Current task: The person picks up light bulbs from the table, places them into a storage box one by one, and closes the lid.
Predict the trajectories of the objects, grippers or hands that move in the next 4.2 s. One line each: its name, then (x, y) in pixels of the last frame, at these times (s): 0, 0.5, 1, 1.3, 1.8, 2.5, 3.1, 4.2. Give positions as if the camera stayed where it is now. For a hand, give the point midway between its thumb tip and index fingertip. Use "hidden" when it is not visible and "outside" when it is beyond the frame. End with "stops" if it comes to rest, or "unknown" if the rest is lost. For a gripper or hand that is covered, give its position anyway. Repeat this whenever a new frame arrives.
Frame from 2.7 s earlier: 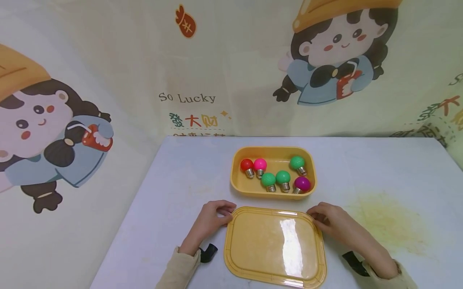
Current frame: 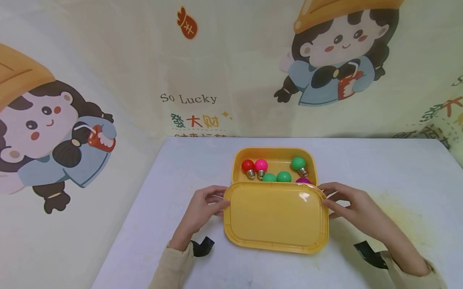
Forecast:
yellow plastic box lid: (276, 217) (277, 205) (279, 195) (279, 192) (278, 183) (279, 171) (279, 165) (283, 166)
left hand: (229, 199) (229, 191) (229, 181) (230, 181) (229, 177) (229, 168) (228, 163) (231, 161)
right hand: (320, 200) (323, 195) (328, 187) (329, 183) (330, 175) (335, 167) (336, 162) (336, 163)

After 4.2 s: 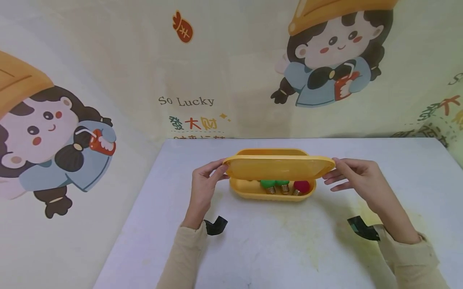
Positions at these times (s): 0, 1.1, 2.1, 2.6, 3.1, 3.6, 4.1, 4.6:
right hand: (333, 164) (328, 168) (324, 167) (319, 167) (317, 170) stops

